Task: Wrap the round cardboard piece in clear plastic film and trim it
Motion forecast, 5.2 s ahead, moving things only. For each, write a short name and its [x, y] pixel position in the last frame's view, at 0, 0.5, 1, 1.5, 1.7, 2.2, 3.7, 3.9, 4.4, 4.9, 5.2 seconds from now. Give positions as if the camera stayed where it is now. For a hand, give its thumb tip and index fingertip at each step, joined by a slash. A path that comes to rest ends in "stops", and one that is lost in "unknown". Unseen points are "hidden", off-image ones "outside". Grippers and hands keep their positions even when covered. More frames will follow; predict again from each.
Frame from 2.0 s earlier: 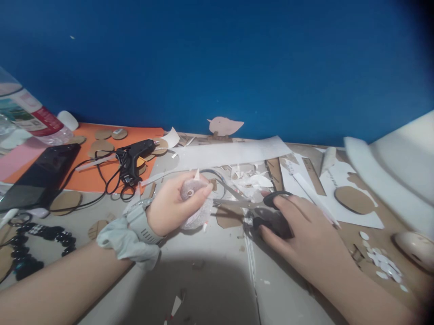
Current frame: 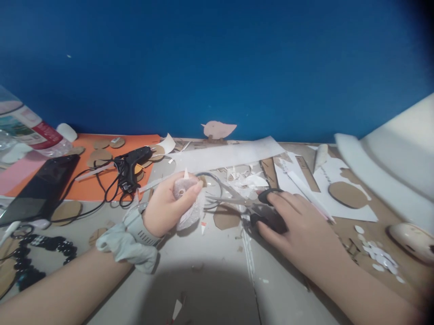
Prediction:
left hand: [199, 183]/[199, 188] [200, 184]/[199, 188] [202, 184]/[200, 189] [207, 191]/[207, 194] [206, 191]/[205, 194] [202, 185]/[202, 191] [205, 188]/[205, 192] [206, 190]/[206, 193] [206, 190]/[206, 194] [205, 188]/[205, 193] [204, 185]/[204, 193]

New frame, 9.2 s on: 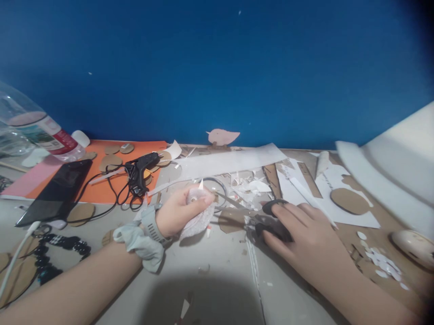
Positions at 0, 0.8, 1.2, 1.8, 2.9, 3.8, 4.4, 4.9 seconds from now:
right hand: [266, 224]/[267, 213] [266, 225]/[268, 216] [265, 226]/[267, 217] [264, 228]/[266, 222] [268, 229]/[269, 223] [267, 226]/[268, 217] stops

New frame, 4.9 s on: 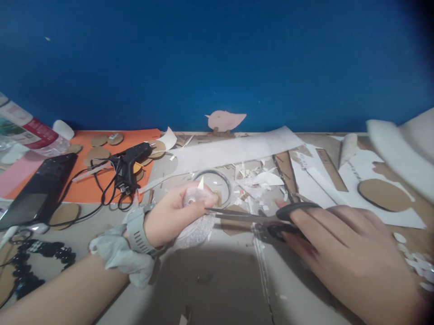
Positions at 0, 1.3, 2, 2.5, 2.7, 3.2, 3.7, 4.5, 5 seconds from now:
film-wrapped bird-shaped cardboard piece: [198, 218] [198, 219] [192, 213] [190, 211] [192, 211] [190, 212] [193, 213] [193, 216] [195, 217]
black-handled scissors: [261, 219] [266, 219] [259, 221] [259, 217] [258, 221] [257, 223] [258, 224] [259, 227] [257, 230]
left hand: [213, 198]/[213, 202] [217, 199]/[212, 211] [209, 188]/[207, 196] [205, 187]/[204, 193] [203, 189]/[202, 194] [206, 190]/[204, 199] [208, 192]/[207, 201] [212, 195]/[211, 200] [213, 194]/[212, 199]
right hand: [286, 225]/[285, 219] [293, 223]/[286, 217] [283, 224]/[279, 214] [277, 226]/[273, 213] [277, 228]/[274, 217] [276, 233]/[273, 221] [275, 234]/[272, 220] [277, 235]/[273, 222] [276, 241]/[268, 224]

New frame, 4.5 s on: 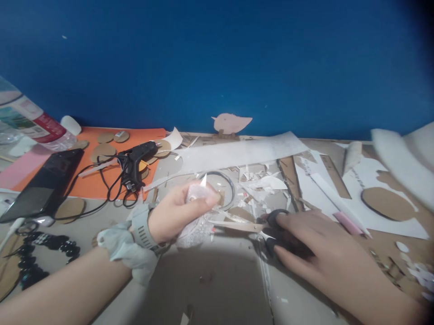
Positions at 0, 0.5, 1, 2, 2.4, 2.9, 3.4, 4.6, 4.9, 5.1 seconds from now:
film-wrapped bird-shaped cardboard piece: [199, 216] [201, 216] [200, 216] [200, 217] [202, 223] [198, 216] [196, 215] [191, 206] [193, 216] [195, 221]
black-handled scissors: [262, 229] [259, 233] [259, 234] [257, 238] [261, 246] [259, 240] [257, 239] [243, 259] [241, 281] [242, 271]
left hand: [218, 196]/[217, 201] [219, 195]/[218, 200] [218, 195]/[217, 197] [222, 199]/[218, 205] [225, 206]/[221, 213] [216, 196]/[215, 202] [216, 196]/[214, 203] [205, 182]/[206, 188] [210, 192]/[207, 195] [215, 198]/[210, 203]
right hand: [281, 238]/[276, 226] [278, 245]/[271, 227] [281, 250]/[271, 230] [280, 251]/[272, 238] [286, 258]/[272, 240] [283, 255]/[270, 236] [281, 256]/[273, 239] [276, 262]/[268, 255] [278, 273]/[264, 277] [294, 273]/[260, 260]

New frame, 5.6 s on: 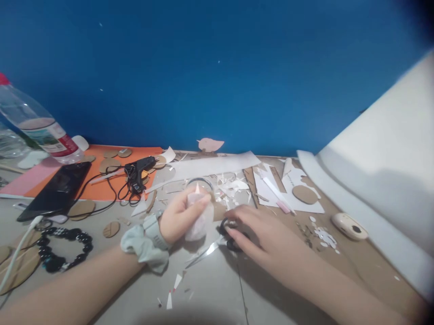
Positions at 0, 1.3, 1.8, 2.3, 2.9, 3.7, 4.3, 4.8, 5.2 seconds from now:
film-wrapped bird-shaped cardboard piece: [199, 215] [207, 223] [209, 226] [206, 223] [207, 224] [211, 225] [214, 224] [212, 231] [212, 229]
left hand: [211, 196]/[208, 204] [217, 205]/[211, 212] [218, 206]/[214, 217] [216, 204]/[210, 216] [219, 205]/[212, 218] [218, 208]/[216, 215] [224, 214]/[224, 214] [224, 219]/[222, 222] [221, 214]/[220, 221]
right hand: [237, 228]/[230, 229] [241, 239]/[235, 234] [244, 235]/[237, 234] [245, 237]/[239, 239] [245, 234]/[239, 236] [248, 236]/[243, 237] [247, 231]/[240, 227] stops

